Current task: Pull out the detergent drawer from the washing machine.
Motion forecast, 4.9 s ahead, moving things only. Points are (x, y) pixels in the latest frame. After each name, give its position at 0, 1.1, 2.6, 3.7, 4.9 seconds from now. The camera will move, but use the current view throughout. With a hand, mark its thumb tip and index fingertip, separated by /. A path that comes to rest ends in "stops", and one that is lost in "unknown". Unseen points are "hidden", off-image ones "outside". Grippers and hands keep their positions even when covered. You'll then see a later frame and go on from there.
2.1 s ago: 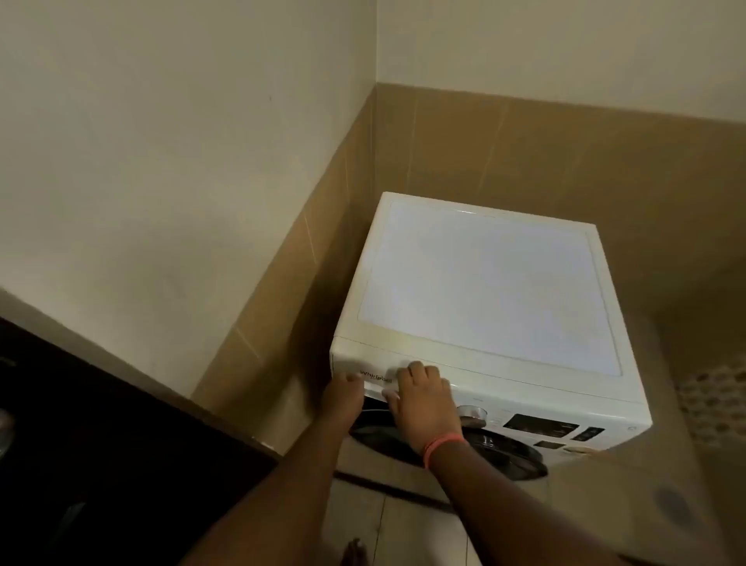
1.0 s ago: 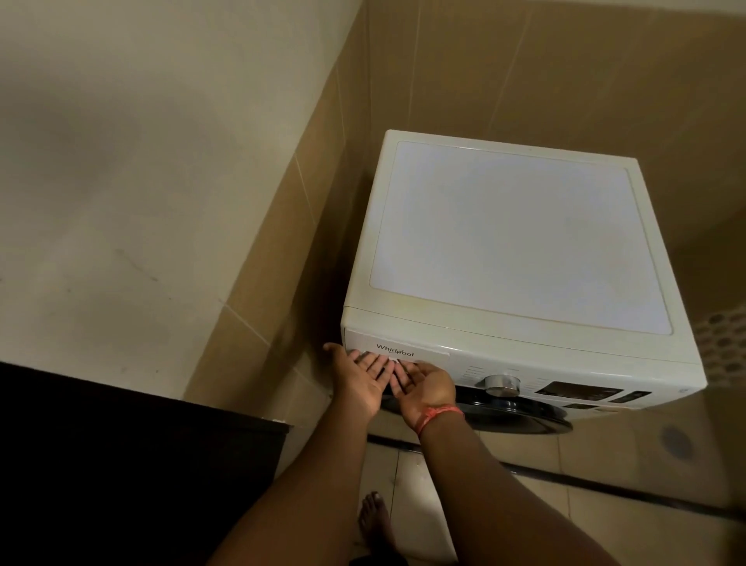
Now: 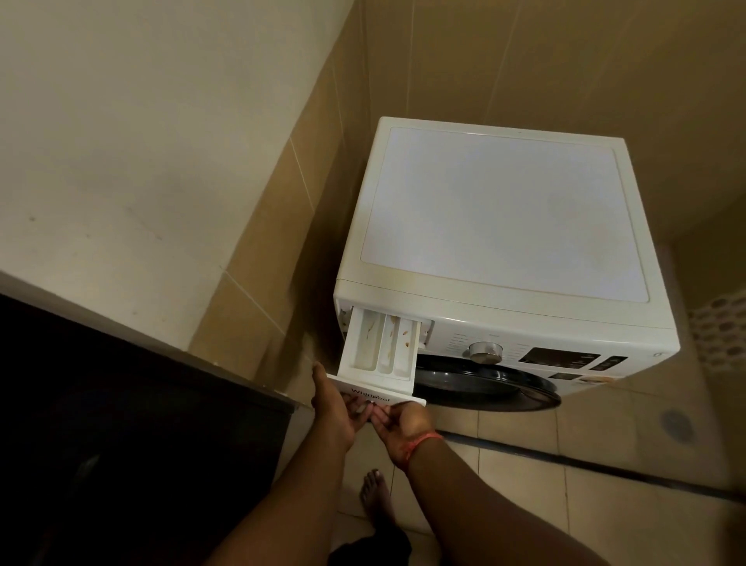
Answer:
white detergent drawer: (381, 354) (380, 352) (376, 353) (377, 372) (404, 419)
left hand: (319, 363)/(350, 378) (352, 363)/(348, 346) (349, 366)/(353, 342) (341, 405)/(347, 378) (365, 457)/(369, 421)
right hand: (391, 415)/(381, 396) (389, 353)/(395, 330) (380, 349)/(393, 314) (373, 382)/(390, 342) (442, 456)/(441, 391)

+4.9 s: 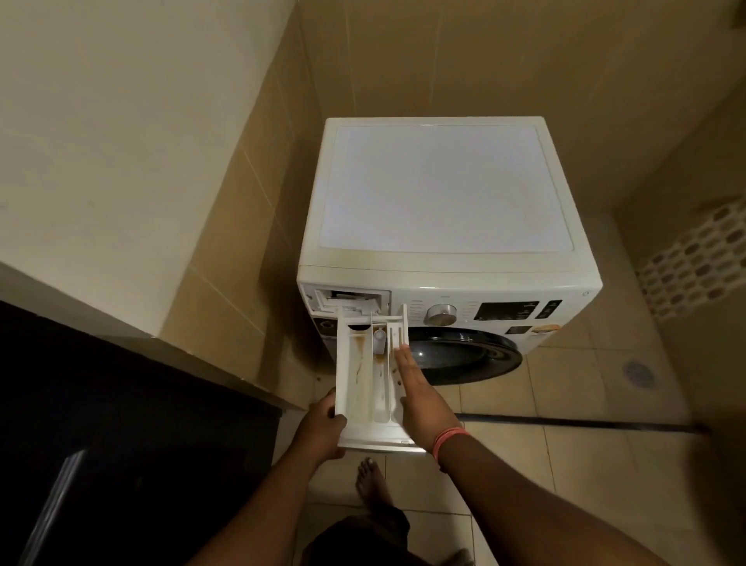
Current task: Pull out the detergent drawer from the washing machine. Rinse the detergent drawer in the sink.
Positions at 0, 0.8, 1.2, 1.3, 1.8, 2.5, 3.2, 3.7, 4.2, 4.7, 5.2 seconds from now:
white detergent drawer: (373, 380) (610, 416) (719, 432) outside outside outside outside outside outside outside outside
left hand: (341, 420)/(343, 389) (554, 438)/(562, 399) (654, 432)/(670, 409) (680, 432)/(695, 408) outside outside outside outside outside outside outside
right hand: (411, 407)/(402, 347) (651, 466)/(659, 413) outside outside outside outside outside outside outside outside outside

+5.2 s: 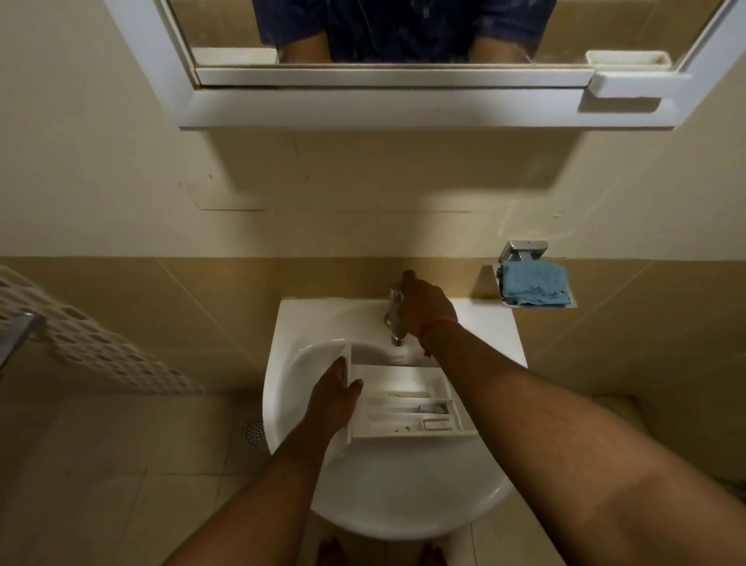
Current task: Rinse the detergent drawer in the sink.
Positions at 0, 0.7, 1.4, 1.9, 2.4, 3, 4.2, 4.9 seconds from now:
white detergent drawer: (399, 403) (401, 401) (396, 402) (398, 404) (398, 404) (409, 401) (418, 405) (416, 403)
left hand: (360, 379)/(340, 354) (360, 373)/(340, 342) (355, 372)/(345, 344) (354, 377)/(346, 344) (364, 372)/(352, 339) (376, 369)/(360, 336) (363, 366)/(353, 343) (362, 365)/(351, 345)
right hand: (400, 314)/(402, 284) (419, 295)/(402, 278) (372, 401)/(370, 396) (381, 404)/(384, 403) (365, 408)/(378, 400) (356, 406)/(366, 402) (349, 413)/(354, 375) (376, 391)/(384, 361)

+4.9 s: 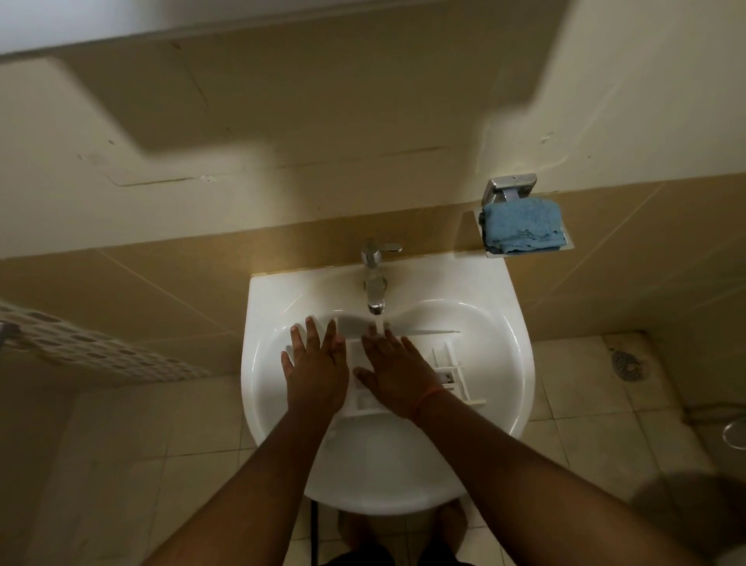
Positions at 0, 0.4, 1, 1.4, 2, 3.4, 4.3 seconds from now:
right hand: (357, 365)/(366, 330) (348, 367)/(367, 336) (328, 391)/(335, 342) (327, 397)/(326, 348) (376, 381)/(390, 369) (375, 322)/(366, 325) (346, 408)/(361, 389)

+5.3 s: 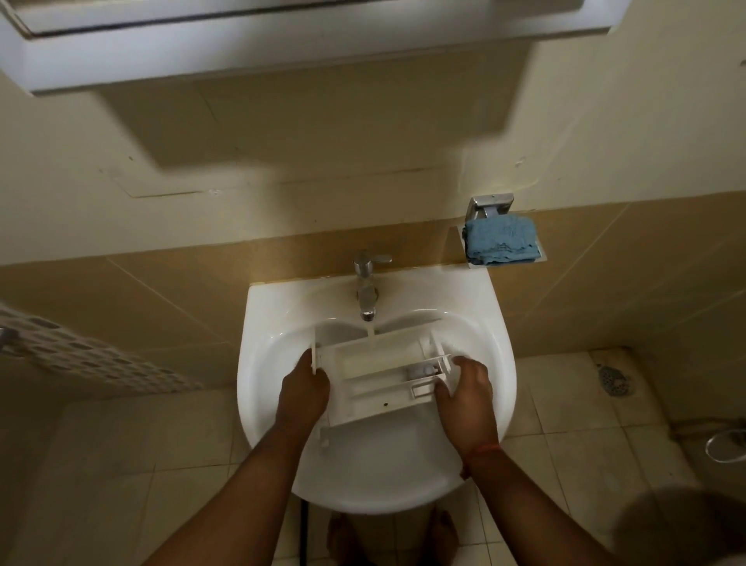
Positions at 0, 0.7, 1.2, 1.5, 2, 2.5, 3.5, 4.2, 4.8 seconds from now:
white detergent drawer: (380, 376) (398, 367) (386, 372) (383, 373) (382, 385) (387, 413) (385, 373) (379, 365) (366, 368)
left hand: (316, 369)/(316, 347) (343, 381)/(352, 355) (327, 368)/(314, 353) (320, 378)/(329, 379) (353, 375)/(354, 373) (358, 420)/(356, 417) (318, 369)/(315, 366) (323, 370)/(334, 358) (316, 377)/(320, 361)
right hand: (437, 382)/(449, 361) (468, 354)/(476, 351) (464, 329)/(451, 329) (461, 323)/(450, 330) (457, 307)/(449, 328) (416, 322)/(419, 352) (379, 330)/(373, 314) (372, 369)/(384, 361) (365, 365)/(356, 355)

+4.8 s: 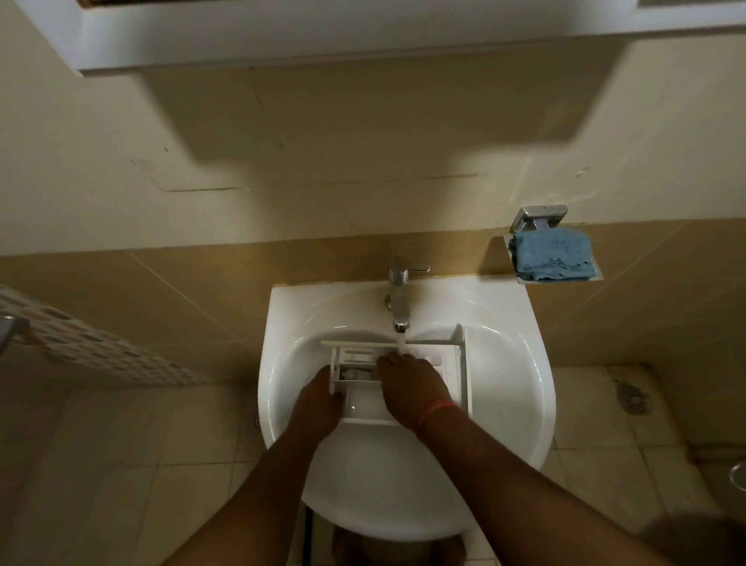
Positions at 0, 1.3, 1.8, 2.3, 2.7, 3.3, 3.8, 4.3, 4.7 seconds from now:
white detergent drawer: (394, 382) (387, 391) (405, 392) (410, 392) (415, 390) (382, 393) (378, 393) (381, 394) (395, 392)
left hand: (341, 388)/(345, 371) (345, 401)/(350, 365) (337, 406)/(335, 375) (356, 420)/(353, 377) (356, 417)/(362, 375) (335, 434)/(341, 392) (381, 421)/(350, 366) (376, 421)/(341, 368) (371, 418)/(348, 372)
right hand: (394, 379)/(384, 367) (384, 390)/(389, 369) (377, 388)/(373, 374) (394, 383)/(395, 373) (389, 393)/(384, 373) (397, 390)/(385, 370) (399, 394)/(396, 362) (409, 381)/(408, 361) (344, 394)/(339, 361)

